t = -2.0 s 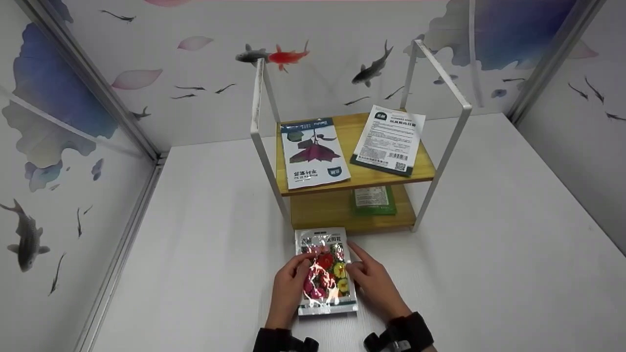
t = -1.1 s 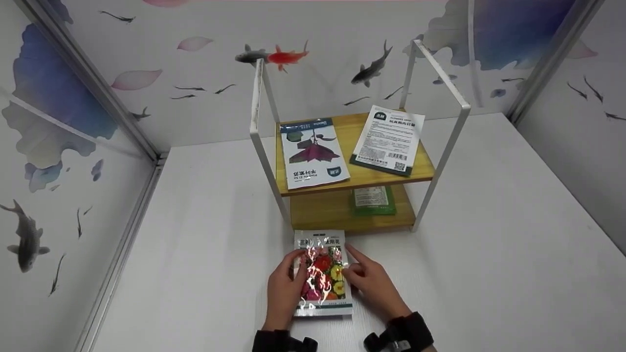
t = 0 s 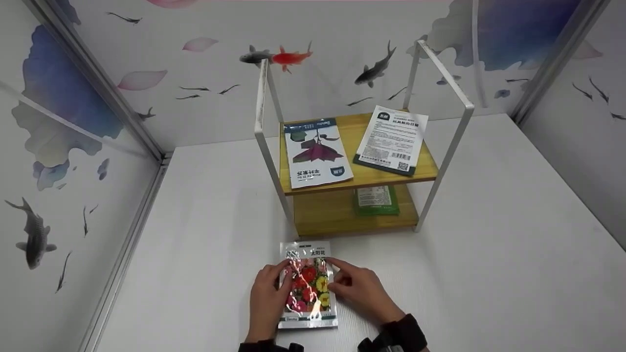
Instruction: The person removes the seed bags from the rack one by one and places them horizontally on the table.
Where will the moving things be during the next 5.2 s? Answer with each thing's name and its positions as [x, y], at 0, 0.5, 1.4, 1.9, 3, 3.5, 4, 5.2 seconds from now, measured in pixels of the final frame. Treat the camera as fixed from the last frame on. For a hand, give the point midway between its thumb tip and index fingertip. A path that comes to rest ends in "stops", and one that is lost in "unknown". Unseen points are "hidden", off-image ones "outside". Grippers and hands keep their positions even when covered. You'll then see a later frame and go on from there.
seed packet with colorful flowers: [307, 285] [298, 286] [289, 285] stops
left hand: [297, 266] [288, 268] [274, 270] [272, 269] [301, 277] [356, 265] [364, 243] [372, 220]
right hand: [332, 272] [320, 275] [308, 276] [309, 276] [380, 242] [397, 236] [399, 224] [394, 215]

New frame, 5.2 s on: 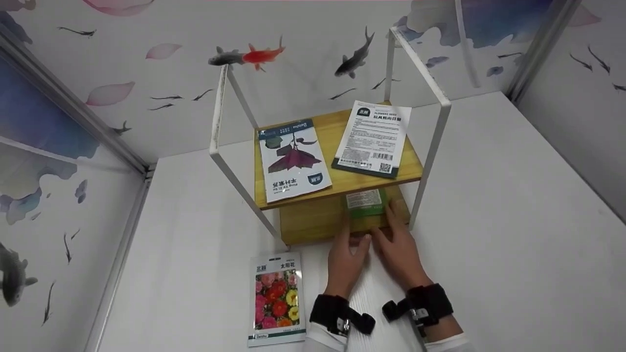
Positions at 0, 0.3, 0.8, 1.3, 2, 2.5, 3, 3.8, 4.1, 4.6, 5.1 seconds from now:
green seed packet: [366, 201] [365, 203] [364, 210] [364, 223] [365, 228] [364, 237] [347, 251] [337, 270] [335, 274] [332, 278] [328, 280]
left hand: [360, 224] [360, 226] [361, 239] [358, 253] [355, 255] [347, 259] [330, 269] [314, 295] [314, 300] stops
right hand: [384, 215] [384, 219] [388, 232] [400, 240] [401, 239] [394, 246] [376, 259] [364, 276] [362, 279] stops

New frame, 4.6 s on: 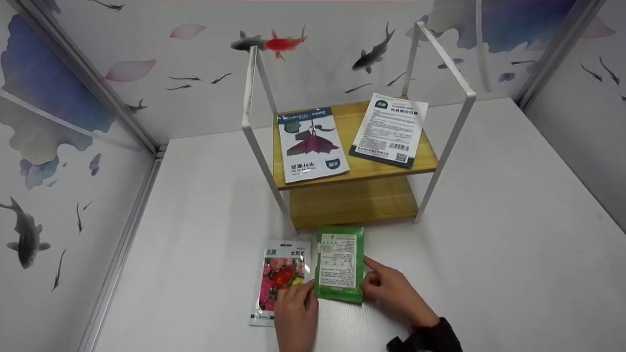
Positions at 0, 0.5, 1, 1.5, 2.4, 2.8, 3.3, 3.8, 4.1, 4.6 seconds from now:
green seed packet: [339, 263] [335, 265] [333, 265] [333, 265] [330, 272] stops
white seed packet with purple leaf: [312, 145] [312, 145] [312, 145] [312, 145] [312, 145] [312, 145] [310, 143] [310, 145] [311, 151] [313, 162]
left hand: [320, 286] [318, 284] [318, 283] [317, 281] [308, 232] [300, 197] [301, 182] [302, 187] [304, 195] [310, 208]
right hand: [367, 271] [365, 269] [362, 266] [362, 257] [372, 214] [363, 187] [342, 171] [340, 174] [347, 173] [356, 175]

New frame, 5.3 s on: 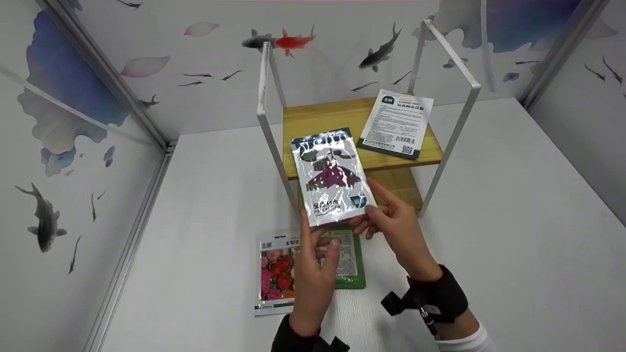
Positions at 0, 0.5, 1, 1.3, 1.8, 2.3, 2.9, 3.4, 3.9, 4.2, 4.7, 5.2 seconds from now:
white seed packet with purple leaf: [333, 176] [344, 195] [364, 207] [380, 217] [391, 228] [390, 237] [390, 247] [389, 254] stops
left hand: [324, 226] [330, 241] [347, 254] [359, 263] [370, 271] [373, 278] [373, 284] [375, 288] stops
right hand: [370, 194] [384, 214] [403, 230] [418, 241] [427, 253] [422, 263] [415, 271] [416, 277] stops

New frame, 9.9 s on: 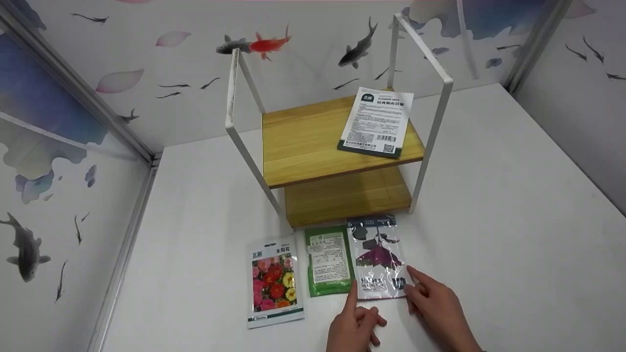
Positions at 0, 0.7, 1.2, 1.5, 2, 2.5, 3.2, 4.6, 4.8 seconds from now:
left hand: [370, 292] [368, 291] [367, 289] [367, 290] [368, 290] [371, 292] [376, 294] [383, 300] [383, 301]

